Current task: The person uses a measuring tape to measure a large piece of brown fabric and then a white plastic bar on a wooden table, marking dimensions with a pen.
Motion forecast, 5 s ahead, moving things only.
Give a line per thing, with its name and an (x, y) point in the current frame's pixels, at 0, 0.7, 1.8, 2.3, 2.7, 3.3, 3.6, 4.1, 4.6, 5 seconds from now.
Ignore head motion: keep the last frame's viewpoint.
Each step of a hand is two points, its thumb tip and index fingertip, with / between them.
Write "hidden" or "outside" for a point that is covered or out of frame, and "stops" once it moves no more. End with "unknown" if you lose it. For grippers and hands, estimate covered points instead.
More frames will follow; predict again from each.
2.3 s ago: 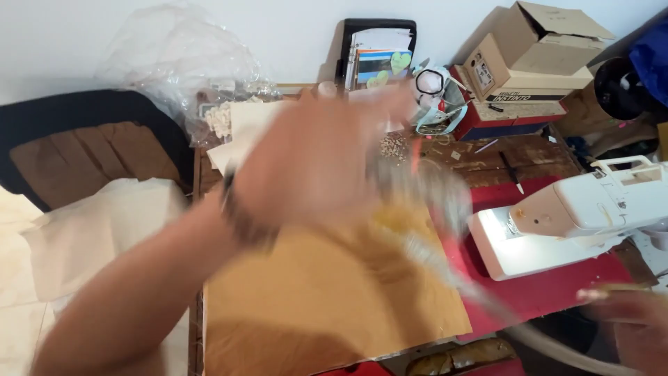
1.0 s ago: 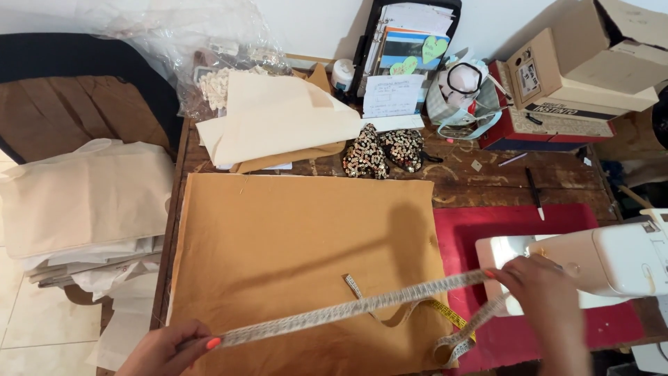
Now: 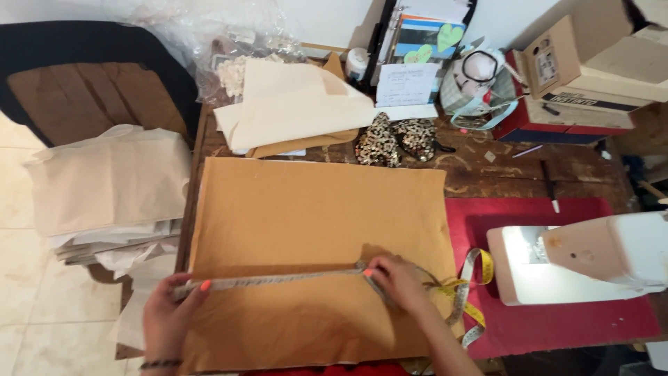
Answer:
yellow and white measuring tape: (339, 274) (340, 267) (352, 257) (343, 261) (338, 264) (357, 258) (368, 254) stops
left hand: (207, 286)/(193, 279) (263, 289)/(232, 261) (214, 256)/(225, 253) (263, 285)/(230, 253) (258, 286)/(225, 253) stops
right hand: (370, 271)/(369, 272) (375, 264)/(378, 261) (388, 259)/(386, 262) (382, 259)/(381, 258) (375, 262)/(376, 261) (404, 260)/(401, 260) (450, 257)/(451, 256) (457, 256)/(462, 257) stops

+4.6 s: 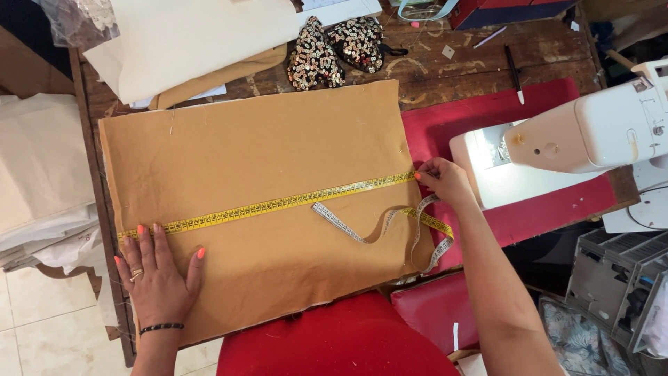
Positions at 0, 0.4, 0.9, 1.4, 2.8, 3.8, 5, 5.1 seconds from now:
yellow and white measuring tape: (326, 194) (325, 194) (325, 195) (326, 194) (342, 195) (325, 196) (350, 189) (328, 191)
left hand: (201, 255)/(154, 228) (200, 254)/(155, 227) (200, 254)/(154, 228) (199, 255)/(157, 228) (194, 257)/(154, 233) (196, 255)/(158, 229) (322, 224)/(314, 193) (393, 227)/(395, 188)
right hand: (417, 175)/(422, 175) (417, 175)/(422, 175) (418, 176)/(422, 175) (419, 176)/(422, 174) (425, 174)/(429, 171) (421, 176)/(424, 175) (426, 196)/(416, 184) (428, 192)/(416, 183)

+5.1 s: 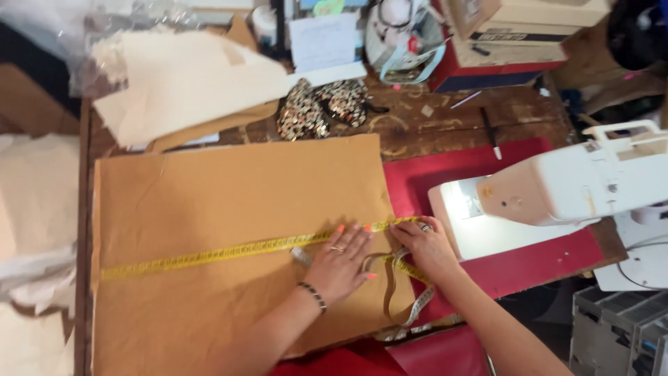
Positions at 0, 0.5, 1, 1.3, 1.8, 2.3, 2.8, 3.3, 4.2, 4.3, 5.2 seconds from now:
lilac marking pencil: (466, 100) (466, 100) (466, 100) (455, 102) (463, 105) (440, 144) (407, 198) (417, 216) (415, 216) (415, 216) (423, 228)
left hand: (370, 278)/(372, 237) (391, 273)/(374, 228) (391, 271)/(373, 229) (391, 273)/(373, 229) (393, 273)/(376, 231) (393, 273)/(375, 228) (393, 269)/(374, 239) (392, 270)/(378, 234) (392, 273)/(378, 232) stops
right hand: (408, 244)/(396, 234) (411, 143)/(403, 134) (429, 112)/(440, 122) (449, 124)/(454, 96) (450, 114)/(449, 104) (407, 102)/(419, 94) (412, 191)/(405, 193) (397, 211)/(392, 216) (392, 211)/(388, 217) (392, 211)/(388, 216) (404, 212)/(399, 202)

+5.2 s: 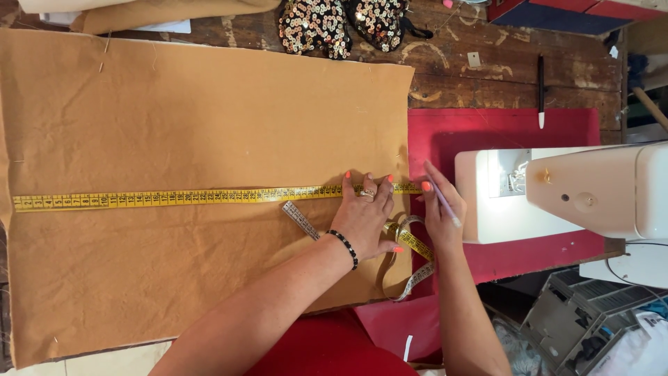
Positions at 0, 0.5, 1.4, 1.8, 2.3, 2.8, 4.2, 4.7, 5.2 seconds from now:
yellow and white measuring tape: (299, 193) (297, 193) (298, 192) (297, 195) (309, 191) (258, 209) (183, 219) (284, 206) (284, 193)
lilac marking pencil: (444, 201) (440, 187) (450, 197) (422, 198) (426, 196) (432, 190) (42, 175) (240, 189) (324, 188)
left hand: (398, 248)/(389, 195) (395, 248)/(389, 194) (397, 249)/(389, 196) (397, 244)/(388, 195) (236, 245)/(198, 191) (124, 251)/(59, 200) (110, 251)/(80, 200) (112, 214)/(90, 190) (87, 205)/(77, 195)
right hand: (429, 179)/(425, 164) (419, 177)/(411, 180) (430, 180)/(421, 175) (403, 191)/(418, 179) (409, 188)/(421, 171) (422, 172)/(427, 158) (3, 187)/(18, 186) (225, 206)/(223, 184) (311, 200)/(308, 188)

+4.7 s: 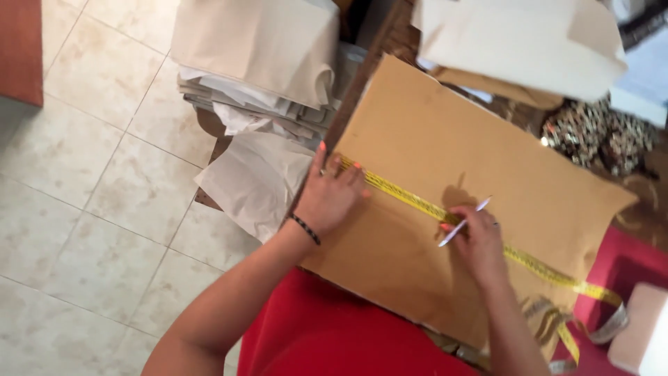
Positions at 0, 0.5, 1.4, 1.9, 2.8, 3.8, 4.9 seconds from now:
yellow and white measuring tape: (511, 255) (481, 239) (478, 311) (469, 302) (468, 313) (465, 302) (436, 286)
lilac marking pencil: (464, 221) (517, 252) (555, 339) (553, 341) (554, 358) (578, 351) (578, 349)
left hand: (368, 192)/(362, 169) (345, 175)/(345, 166) (365, 287)/(348, 245) (374, 298)/(361, 252) (357, 287)/(339, 240) (353, 288)/(342, 238) (509, 372)/(535, 340)
right hand: (441, 227)/(452, 211) (499, 256)/(504, 245) (540, 339)/(542, 326) (532, 343)/(536, 329) (539, 354)/(543, 337) (566, 354)/(569, 349) (560, 349)/(565, 341)

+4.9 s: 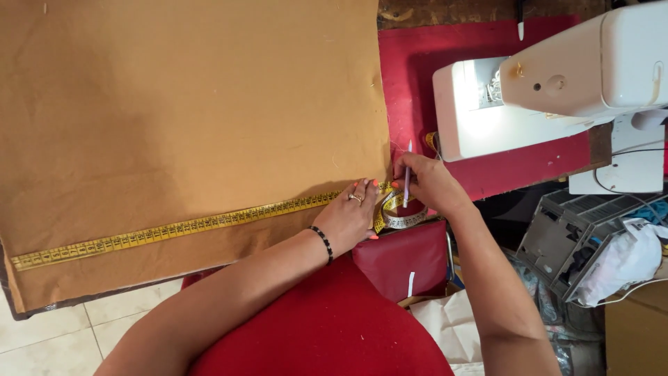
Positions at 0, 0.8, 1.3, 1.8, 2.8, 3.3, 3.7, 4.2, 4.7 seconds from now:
yellow and white measuring tape: (261, 212) (260, 215) (260, 215) (260, 215) (224, 244) (143, 281) (111, 292) (127, 285) (159, 265)
lilac marking pencil: (407, 175) (423, 177) (419, 176) (421, 190) (386, 183) (46, 250) (26, 255) (14, 262) (52, 258)
left hand: (372, 235)/(376, 193) (377, 247)/(377, 197) (378, 249)/(378, 198) (372, 249)/(372, 193) (71, 321)/(13, 283) (68, 321)/(15, 287) (66, 325)/outside (78, 321)/(8, 284) (55, 300)/(15, 279)
right hand: (394, 186)/(395, 177) (400, 169)/(392, 177) (391, 172)/(387, 177) (399, 172)/(390, 170) (370, 167)/(376, 161) (4, 256)/(8, 235) outside/(1, 262) outside (21, 255)/(19, 246)

